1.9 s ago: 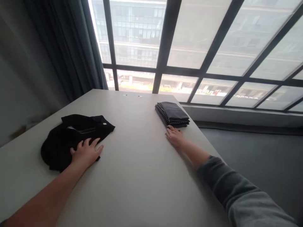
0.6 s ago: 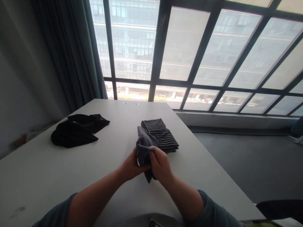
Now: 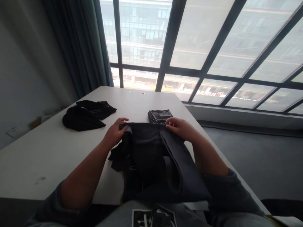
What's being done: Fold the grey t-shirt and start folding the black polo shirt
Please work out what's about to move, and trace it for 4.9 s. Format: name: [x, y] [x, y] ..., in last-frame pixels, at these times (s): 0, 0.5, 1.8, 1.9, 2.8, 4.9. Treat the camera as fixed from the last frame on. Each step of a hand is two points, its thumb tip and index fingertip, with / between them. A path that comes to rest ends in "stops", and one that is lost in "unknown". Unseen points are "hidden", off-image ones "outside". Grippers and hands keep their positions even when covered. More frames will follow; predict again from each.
dark navy shirt with white piping: [151, 158] [142, 163] [144, 165] [145, 165] [146, 164] [86, 113]
left hand: [128, 126]/[128, 121] [121, 144]/[121, 142] [133, 145]/[131, 140] [131, 145]/[127, 144] [127, 139]/[125, 136] [106, 111]/[106, 107]
right hand: [167, 127]/[166, 127] [157, 167]/[156, 163] [155, 143]/[158, 143] [159, 141]/[162, 142] [163, 139]/[167, 141] [157, 153]/[151, 153]

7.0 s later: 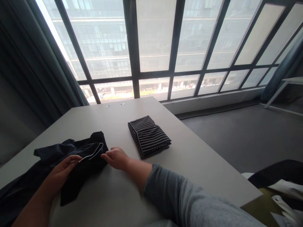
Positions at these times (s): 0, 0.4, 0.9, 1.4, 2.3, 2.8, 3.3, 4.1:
black collared shirt: [97, 140] [97, 140] [97, 140] [88, 132] [83, 137] stops
dark navy shirt with white piping: [64, 163] [52, 173] [48, 177] [41, 159] [21, 179] stops
black and white striped shirt: [149, 135] [149, 135] [149, 135] [149, 135] [143, 140] [141, 142] [140, 144] [144, 148]
left hand: [79, 159]/[78, 158] [78, 156]/[76, 156] [97, 168]/[92, 153] [84, 136]/[76, 129] [139, 162]/[134, 145] unknown
right hand: [101, 157]/[108, 162] [106, 163]/[99, 155] [113, 156]/[108, 158] [118, 159]/[114, 158] [142, 142]/[139, 142] unknown

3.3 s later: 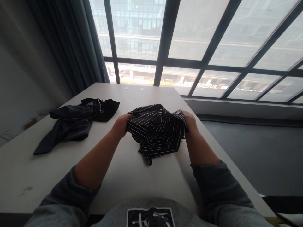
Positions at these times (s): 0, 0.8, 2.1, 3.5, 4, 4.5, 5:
black and white striped shirt: [156, 129] [159, 134] [152, 137] hidden [97, 110] stops
plain black garment: hidden [168, 116] [168, 116] [168, 124] [163, 125] [151, 123] [149, 136]
left hand: [133, 114]/[134, 117] [119, 120]/[118, 123] [120, 112]/[116, 111] unknown
right hand: [180, 109]/[179, 115] [177, 109]/[178, 117] [153, 142]/[160, 140] [166, 143]/[161, 124] [167, 135]/[162, 128] [164, 113]/[160, 114] [155, 124]/[155, 119]

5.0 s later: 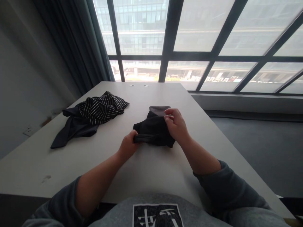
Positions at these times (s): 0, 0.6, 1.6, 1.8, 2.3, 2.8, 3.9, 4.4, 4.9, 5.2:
plain black garment: [154, 131] [145, 131] [147, 131] [149, 135] [152, 118] [113, 104] [129, 98] stops
grey t-shirt: [160, 112] [160, 112] [160, 112] [160, 112] [160, 112] [167, 121] [146, 142] [122, 118] [110, 106] [108, 107]
left hand: [141, 141]/[138, 140] [131, 132]/[127, 138] [128, 138]/[133, 125] [139, 141]/[147, 125] [142, 109]/[143, 102] [110, 112]/[103, 106] unknown
right hand: [160, 119]/[160, 115] [152, 141]/[153, 139] [158, 134]/[157, 128] [158, 143]/[153, 139] [170, 120]/[170, 120] [173, 140]/[164, 127] [157, 119]/[150, 121] [154, 109]/[150, 100] [156, 133]/[154, 134] [159, 138]/[158, 139]

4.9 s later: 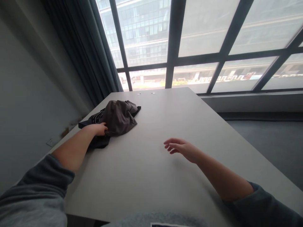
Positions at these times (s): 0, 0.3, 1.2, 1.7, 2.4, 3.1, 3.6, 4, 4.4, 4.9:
dark navy shirt with white piping: [97, 140] [97, 140] [90, 127] [90, 123] stops
black and white striped shirt: [98, 117] [98, 117] [98, 112] [94, 109] stops
grey t-shirt: [120, 117] [117, 117] [117, 107] [116, 103] [114, 105] stops
left hand: [111, 130]/[110, 123] [110, 140]/[103, 131] [123, 119]/[117, 114] [120, 115]/[114, 113] [136, 130]/[133, 125] [136, 123]/[135, 119] [127, 113]/[123, 111] [126, 112]/[122, 111] [141, 126]/[140, 121] [154, 147]/[151, 138]
right hand: [167, 144]/[165, 145] [171, 150]/[170, 150] [168, 156]/[167, 159] [170, 157]/[167, 160] [168, 148]/[162, 144] [169, 149]/[163, 143] [170, 148]/[163, 142] [170, 148]/[164, 142] [170, 148]/[164, 142] [171, 150]/[164, 144]

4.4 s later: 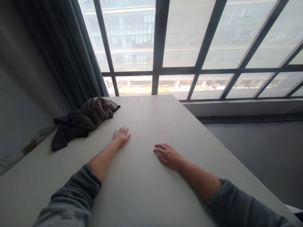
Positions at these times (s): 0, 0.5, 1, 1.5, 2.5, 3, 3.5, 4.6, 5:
left hand: [129, 135]/[128, 129] [143, 158]/[140, 147] [139, 163]/[140, 151] unknown
right hand: [159, 157]/[153, 151] [160, 160]/[154, 153] [161, 160]/[154, 153] [163, 164]/[156, 154] stops

